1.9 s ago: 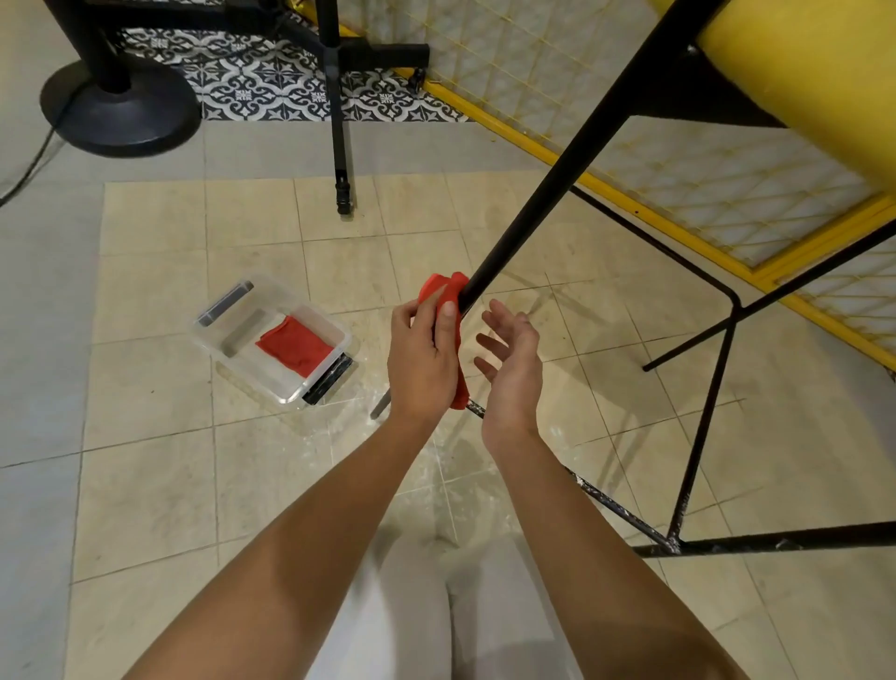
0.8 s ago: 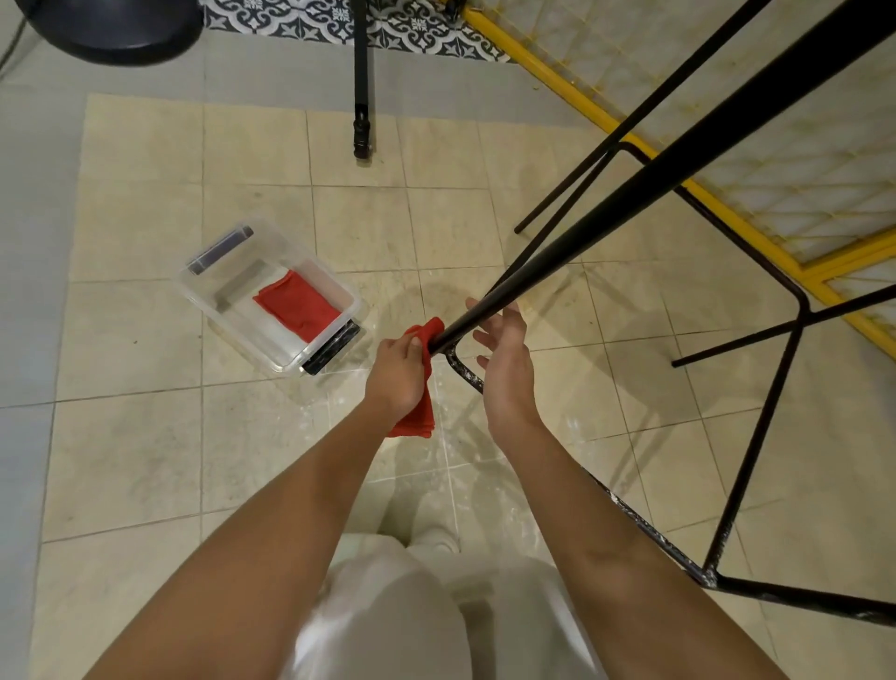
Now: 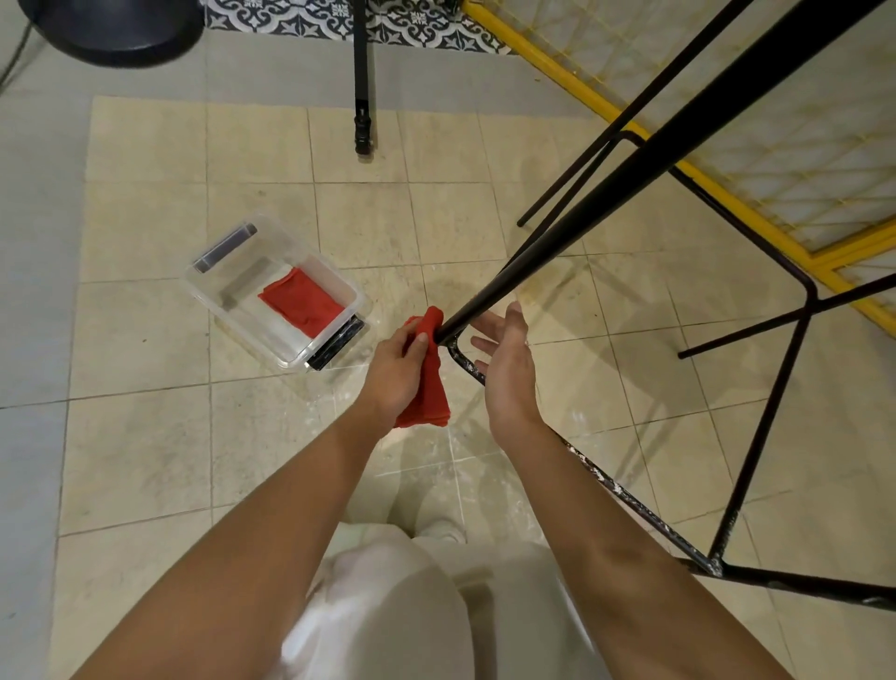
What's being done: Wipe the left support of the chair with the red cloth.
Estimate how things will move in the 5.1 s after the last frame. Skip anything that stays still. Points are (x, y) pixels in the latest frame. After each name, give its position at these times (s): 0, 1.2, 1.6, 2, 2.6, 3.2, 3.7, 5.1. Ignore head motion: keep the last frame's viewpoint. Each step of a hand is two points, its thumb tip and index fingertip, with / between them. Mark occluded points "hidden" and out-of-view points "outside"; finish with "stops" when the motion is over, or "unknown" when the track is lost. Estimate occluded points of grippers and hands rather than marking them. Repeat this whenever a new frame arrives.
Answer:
red cloth: (426, 370) (527, 366) (527, 319) (467, 325) (469, 341) (466, 352) (482, 361) (474, 348)
left hand: (423, 330)/(422, 317) (525, 336)/(520, 325) (488, 356)/(490, 343) (471, 354)/(475, 346) (436, 333)/(433, 325) (433, 331)/(427, 315) (431, 330)/(429, 315) (426, 329)/(426, 314)
right hand: (512, 303)/(465, 309) (525, 351)/(564, 301) (524, 293)/(539, 252) (478, 325)/(463, 297) (470, 344)/(463, 303) (469, 366)/(465, 316) (496, 376)/(487, 328) (487, 363)/(473, 313)

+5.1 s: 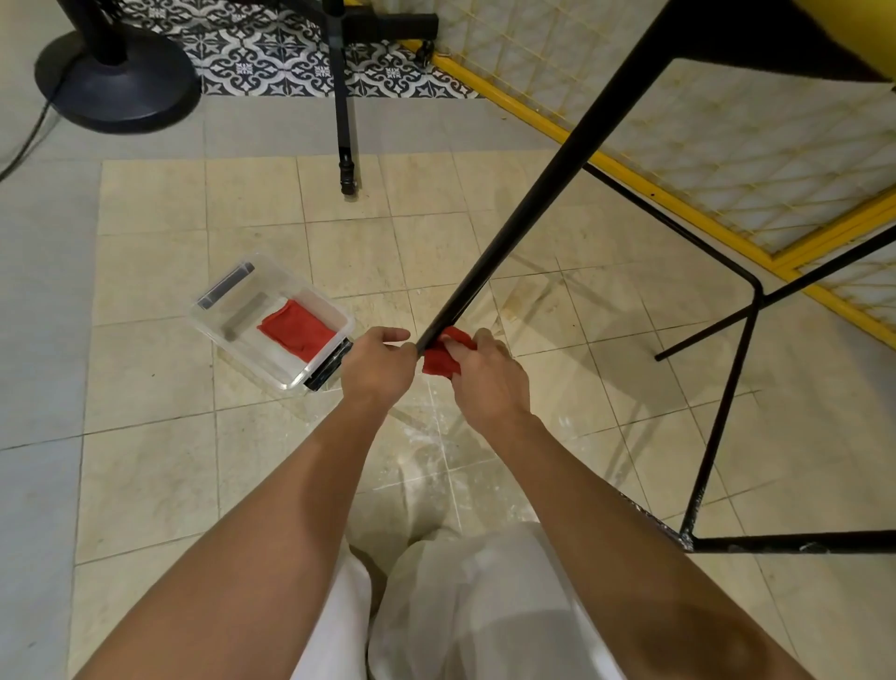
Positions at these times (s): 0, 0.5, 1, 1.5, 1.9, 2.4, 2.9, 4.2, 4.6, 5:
red cloth: (448, 355) (423, 390) (375, 414) (408, 369) (409, 382) (409, 390) (400, 398) stops
left hand: (404, 340)/(404, 328) (414, 363)/(417, 378) (373, 375)/(375, 372) (404, 349)/(387, 323) (398, 365)/(397, 343) (392, 366)/(399, 349) (385, 379)/(391, 361) (376, 383)/(390, 372) (376, 385)/(383, 377) (375, 382)/(384, 379)
right hand: (460, 367)/(445, 325) (407, 410)/(406, 358) (374, 405)/(384, 374) (413, 379)/(413, 371) (415, 388)/(405, 387) (418, 371)/(398, 381) (416, 370)/(396, 374) (404, 360)/(384, 375) (417, 364)/(392, 375) (421, 370)/(406, 380)

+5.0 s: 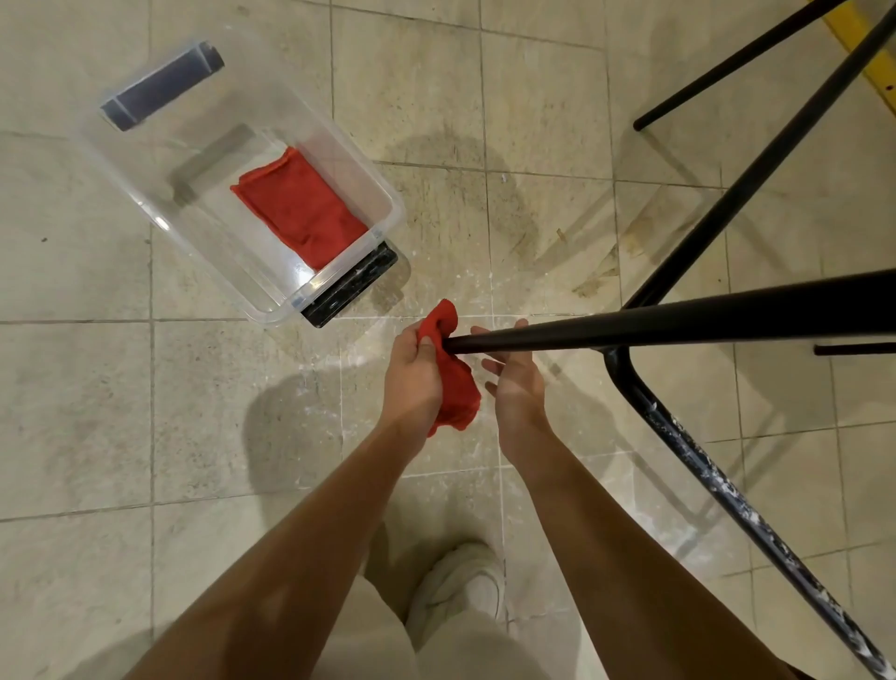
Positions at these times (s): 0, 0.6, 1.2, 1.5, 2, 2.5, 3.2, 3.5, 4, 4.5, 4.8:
red cloth: (452, 370) (430, 373) (483, 376) (538, 377) (605, 465) (683, 435) (673, 408) (720, 465) (688, 426) (734, 506) (742, 499)
left hand: (425, 330)/(439, 324) (419, 330)/(439, 323) (459, 327)/(475, 311) (517, 317)/(532, 287) (622, 410)/(607, 363) (702, 453)/(707, 383) (692, 409)/(655, 377) (755, 460)/(724, 409) (706, 411)/(679, 366) (783, 494)/(752, 444) (783, 481)/(738, 433)
right hand: (510, 327)/(475, 332) (491, 325)/(452, 335) (540, 338)/(488, 329) (586, 383)/(517, 374) (669, 461)/(587, 468) (857, 475)/(786, 419) outside/(832, 470) (895, 527)/(826, 470) (878, 533)/(811, 474) outside/(879, 516) outside

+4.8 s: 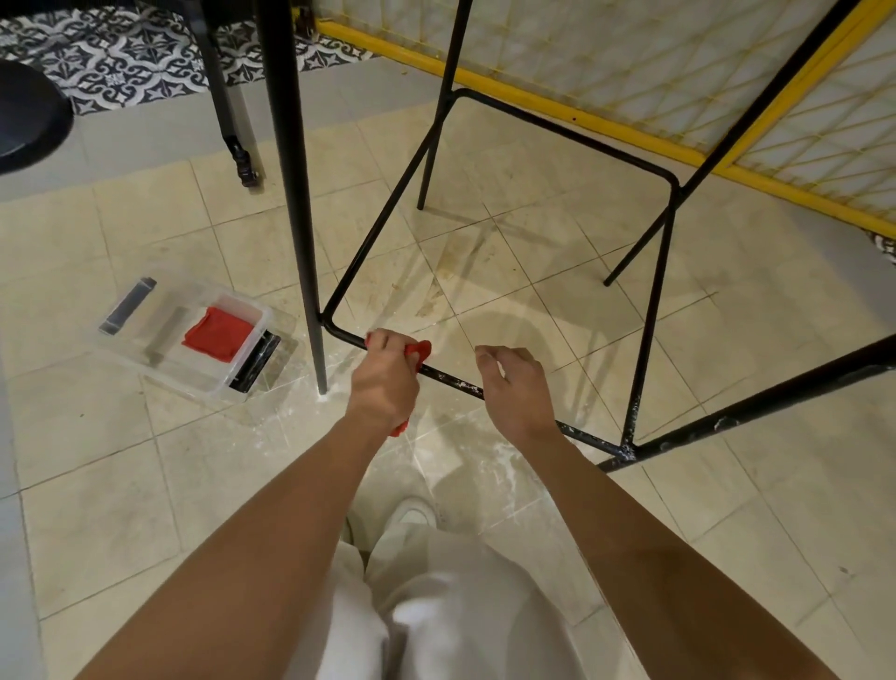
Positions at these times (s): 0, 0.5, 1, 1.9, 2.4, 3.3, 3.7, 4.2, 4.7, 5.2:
red cloth: (414, 360) (444, 378) (432, 368) (371, 353) (435, 375) (485, 407) (528, 425) (507, 402) (545, 422) (534, 413)
left hand: (409, 342)/(408, 335) (442, 362)/(448, 354) (431, 352)/(428, 349) (361, 350)/(379, 324) (419, 379)/(434, 353) (484, 393)/(492, 374) (535, 412)/(539, 397) (504, 399)/(505, 383) (544, 417)/(545, 399) (532, 364)/(544, 355)
right hand: (483, 352)/(473, 348) (489, 358)/(478, 353) (492, 349)/(478, 359) (476, 360)/(463, 357) (502, 354)/(484, 358) (547, 375)/(525, 382) (567, 384)/(534, 406) (587, 399)/(566, 386) (577, 401)/(551, 401) (539, 396)/(549, 380)

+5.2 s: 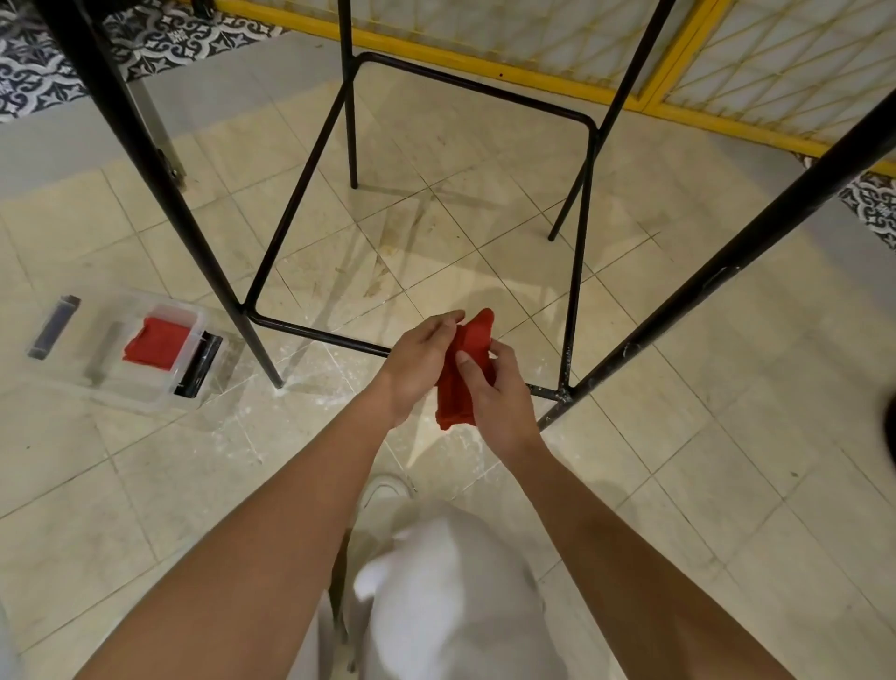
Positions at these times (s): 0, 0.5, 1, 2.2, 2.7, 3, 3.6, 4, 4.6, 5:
red cloth: (463, 370) (434, 376) (471, 385) (518, 397) (533, 401) (532, 398) (548, 416) (556, 410) (567, 348) (560, 355)
left hand: (453, 323)/(468, 313) (419, 349)/(426, 322) (416, 338)/(422, 314) (472, 365)/(478, 340) (474, 365)/(478, 337) (502, 374)/(506, 347) (541, 381)/(557, 362) (575, 415)/(555, 370) (568, 339)/(570, 311) (558, 375)/(577, 355)
right hand: (463, 353)/(477, 337) (435, 367)/(436, 332) (478, 384)/(472, 349) (515, 417)/(532, 365) (539, 430)/(546, 386) (541, 414)/(548, 372) (536, 409)/(534, 378) (565, 429)/(580, 397) (584, 416)/(608, 375) (585, 415)/(606, 375)

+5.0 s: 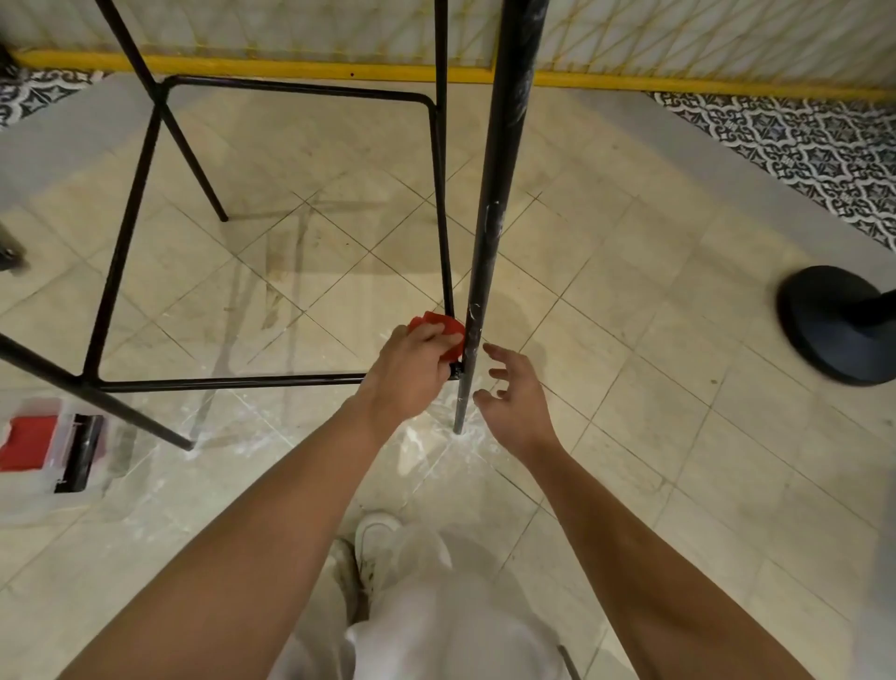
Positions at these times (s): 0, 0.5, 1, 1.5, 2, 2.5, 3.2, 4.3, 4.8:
red cloth: (441, 334) (439, 335) (441, 382) (447, 388) (451, 378) (453, 389) (446, 375) (426, 370) (429, 378)
left hand: (442, 354)/(459, 330) (453, 355)/(460, 329) (456, 393)/(448, 351) (458, 363)/(450, 347) (459, 384)/(450, 345) (451, 359)/(442, 344) (450, 376)/(451, 346) (424, 387)/(429, 362) (428, 373)/(434, 351)
right hand: (476, 385)/(488, 341) (473, 388)/(486, 341) (477, 402)/(488, 350) (478, 399)/(486, 354) (478, 393)/(488, 353) (472, 399)/(480, 357) (477, 394)/(487, 354) (469, 393)/(477, 347) (470, 395)/(491, 344)

